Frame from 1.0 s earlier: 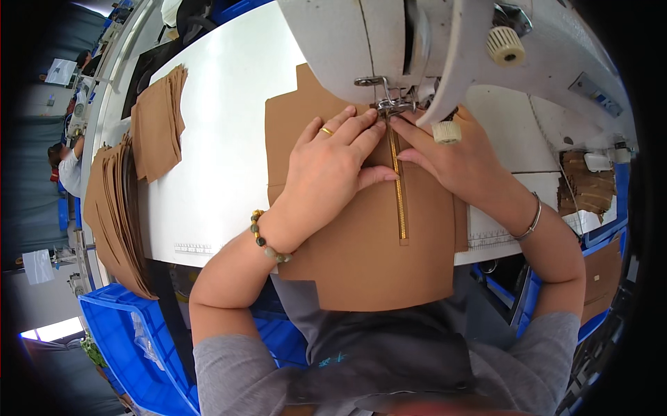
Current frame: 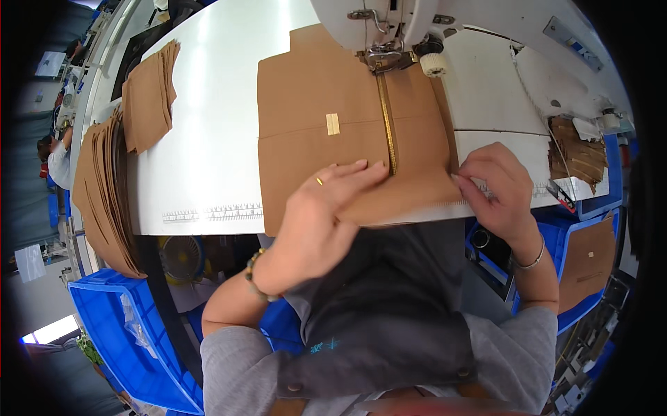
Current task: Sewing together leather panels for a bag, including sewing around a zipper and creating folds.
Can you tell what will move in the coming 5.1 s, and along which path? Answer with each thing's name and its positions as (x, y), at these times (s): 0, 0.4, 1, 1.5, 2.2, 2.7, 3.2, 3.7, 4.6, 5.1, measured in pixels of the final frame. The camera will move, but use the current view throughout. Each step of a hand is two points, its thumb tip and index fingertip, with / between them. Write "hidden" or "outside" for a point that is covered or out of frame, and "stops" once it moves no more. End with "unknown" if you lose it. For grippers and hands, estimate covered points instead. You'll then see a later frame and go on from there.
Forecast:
left hand: (369, 209)/(371, 175) (347, 165)/(344, 192) (352, 168)/(346, 185) (374, 244)/(391, 193) (387, 237)/(397, 194) (391, 256)/(397, 196) (376, 256)/(396, 196) (377, 254)/(395, 196) (386, 229)/(392, 198) (388, 212)/(384, 133)
right hand: (458, 180)/(465, 171) (405, 211)/(400, 194) (411, 209)/(408, 194) (416, 231)/(411, 209) (418, 238)/(406, 216) (419, 232)/(408, 212) (422, 232)/(408, 214) (421, 235)/(407, 215) (411, 218)/(409, 196) (413, 217)/(408, 196)

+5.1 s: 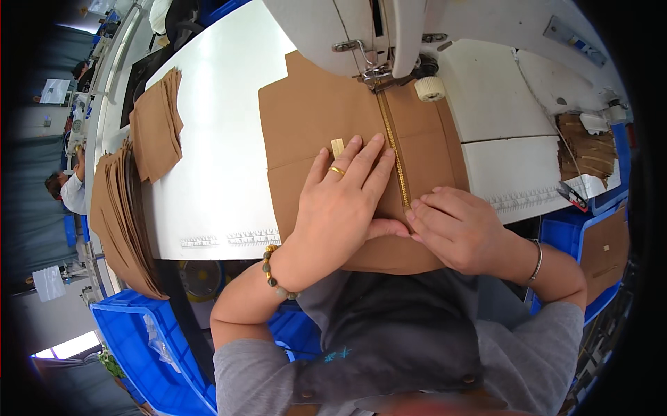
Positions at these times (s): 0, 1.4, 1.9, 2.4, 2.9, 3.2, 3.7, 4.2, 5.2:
brown leather panel with gold zipper: (364, 159) (353, 114) (352, 109) (344, 92) (344, 90) (345, 92) (340, 87) (337, 86) (331, 86)
left hand: (398, 229)/(389, 152) (393, 174)/(374, 104) (396, 197)/(389, 148) (388, 166)/(380, 118) (391, 175)/(376, 122) (395, 181)/(378, 126) (391, 166)/(374, 110) (388, 156)/(374, 107) (389, 148)/(373, 101)
right hand: (422, 234)/(416, 214) (408, 154)/(399, 115) (419, 185)/(408, 147) (413, 162)/(400, 122) (407, 155)/(399, 115) (407, 157)/(399, 120) (403, 151)/(397, 114) (433, 91)/(417, 90) (403, 132)/(397, 104)

